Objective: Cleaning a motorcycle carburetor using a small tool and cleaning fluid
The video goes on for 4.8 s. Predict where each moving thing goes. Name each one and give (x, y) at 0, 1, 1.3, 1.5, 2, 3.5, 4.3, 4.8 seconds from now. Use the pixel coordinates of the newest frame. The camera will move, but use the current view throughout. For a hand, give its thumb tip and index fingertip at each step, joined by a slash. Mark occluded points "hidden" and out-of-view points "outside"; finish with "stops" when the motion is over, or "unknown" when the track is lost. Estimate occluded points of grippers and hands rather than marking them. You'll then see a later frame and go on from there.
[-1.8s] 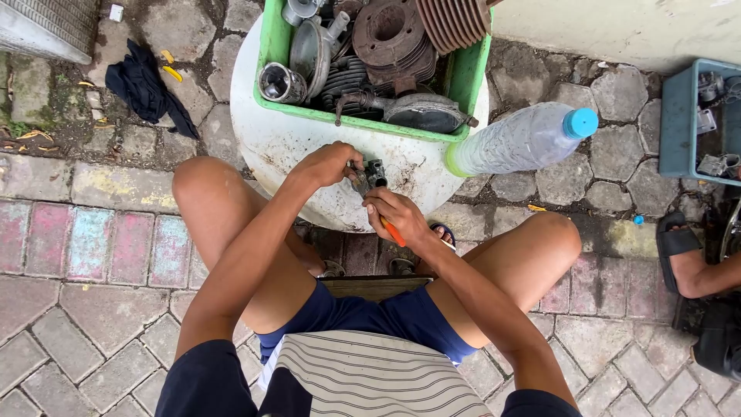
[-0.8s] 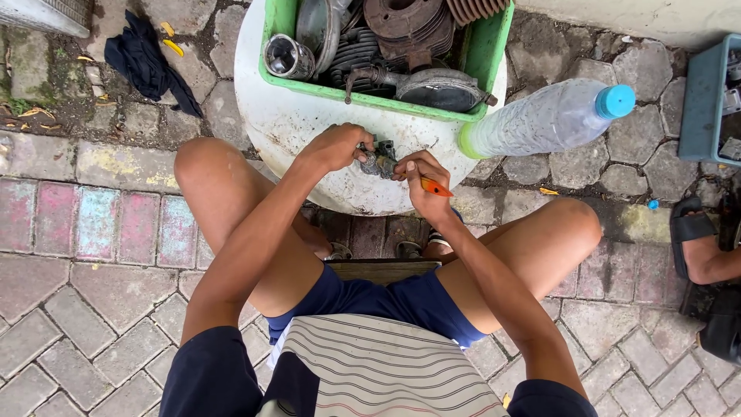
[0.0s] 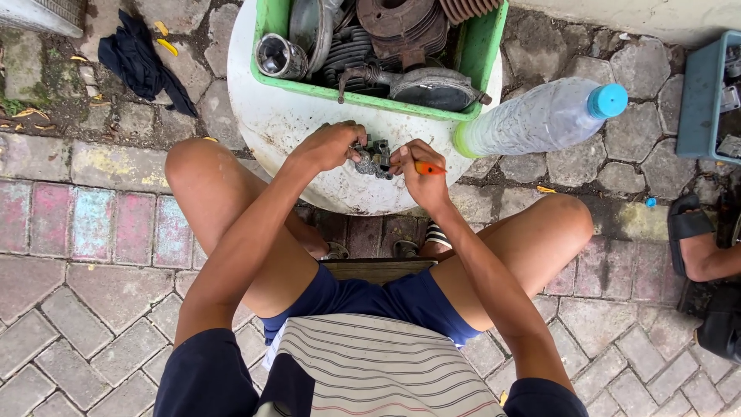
left hand: (356, 163)/(360, 148) (360, 140)/(372, 139) (362, 140)/(372, 137) (362, 141)/(372, 140) (372, 147)/(376, 136) (372, 174)/(373, 131) (362, 176)/(369, 134) (369, 177)/(369, 136)
right hand: (402, 149)/(392, 165) (396, 150)/(384, 161) (399, 146)/(388, 157) (406, 142)/(392, 156) (390, 157)/(395, 157) (395, 151)/(388, 142) (400, 150)/(393, 145) (397, 150)/(393, 146)

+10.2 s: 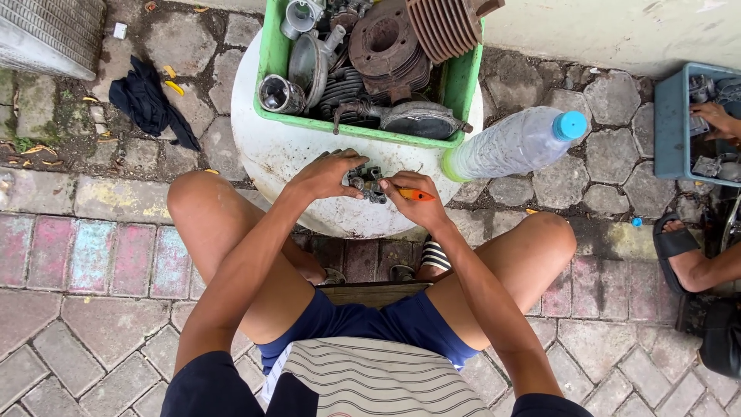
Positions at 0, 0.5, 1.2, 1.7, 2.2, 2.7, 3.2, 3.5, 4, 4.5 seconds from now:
small orange-handled brush: (405, 192) (404, 190) (409, 190) (409, 181) (401, 186) (395, 192) (401, 183) (404, 184) (402, 180) (403, 178)
left hand: (367, 201)/(368, 160) (368, 194)/(367, 159) (376, 185)/(381, 162) (361, 198)/(374, 164) stops
right hand: (384, 182)/(377, 184) (385, 178)/(388, 193) (387, 175)/(386, 195) (392, 168)/(386, 183) (387, 169)/(384, 188) (380, 175)/(384, 198) (386, 166)/(382, 181) (383, 169)/(374, 176) (382, 165)/(370, 176) (382, 167)/(375, 180)

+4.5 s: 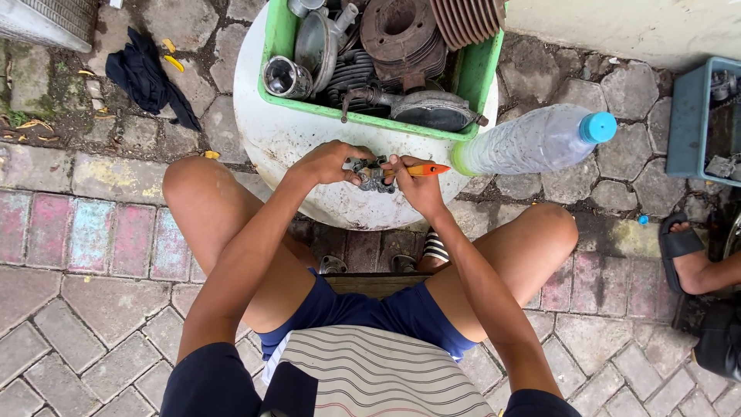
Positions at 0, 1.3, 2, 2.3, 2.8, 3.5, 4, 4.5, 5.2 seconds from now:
small orange-handled brush: (412, 170) (408, 179) (390, 196) (399, 191) (402, 181) (399, 167) (407, 162) stops
right hand: (391, 158)/(383, 171) (390, 162)/(379, 173) (372, 179)/(378, 197) (382, 172)/(387, 191) (381, 159)/(377, 174) (379, 149)/(374, 165) (400, 146)/(382, 159) stops

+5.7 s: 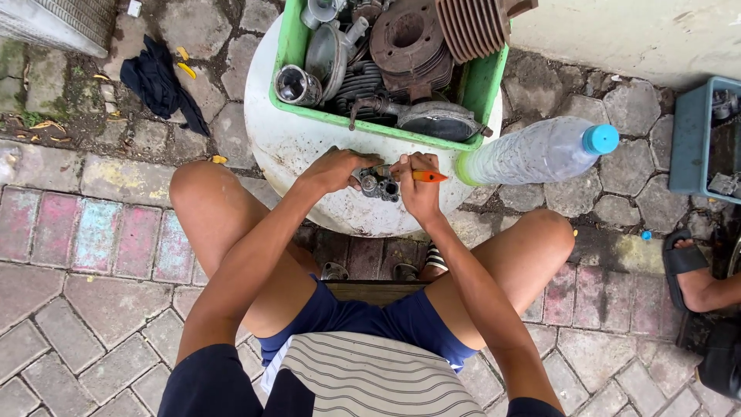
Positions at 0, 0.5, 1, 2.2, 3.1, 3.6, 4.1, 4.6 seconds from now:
small orange-handled brush: (413, 175) (419, 186) (417, 189) (423, 189) (417, 184) (418, 179) (413, 182) (402, 184)
right hand: (404, 156)/(390, 172) (405, 167)/(391, 180) (403, 172)/(390, 185) (405, 184)/(402, 179) (403, 181)/(402, 182) (402, 175)/(401, 180) (395, 179)/(400, 183) (385, 181)/(390, 181)

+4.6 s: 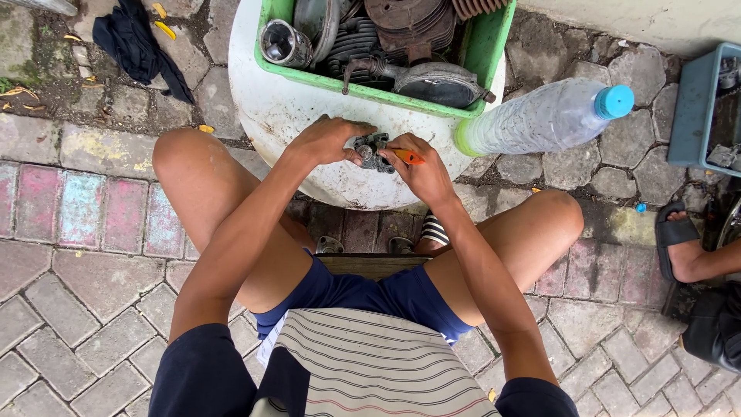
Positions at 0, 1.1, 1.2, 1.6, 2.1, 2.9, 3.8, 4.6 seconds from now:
small orange-handled brush: (399, 154) (403, 153) (398, 158) (390, 191) (383, 205) (390, 213) stops
left hand: (364, 166)/(376, 132) (362, 167)/(375, 132) (363, 166)/(376, 131) (364, 166)/(376, 129) (374, 168)/(386, 134) (373, 162)/(383, 134) (365, 178)/(384, 133) (365, 184)/(378, 128)
right hand: (381, 150)/(387, 150) (385, 153)/(393, 160) (382, 157)/(388, 163) (385, 188)/(387, 183) (379, 195)/(379, 189) (386, 203)/(381, 193) (377, 197)/(375, 188) (381, 202)/(377, 196)

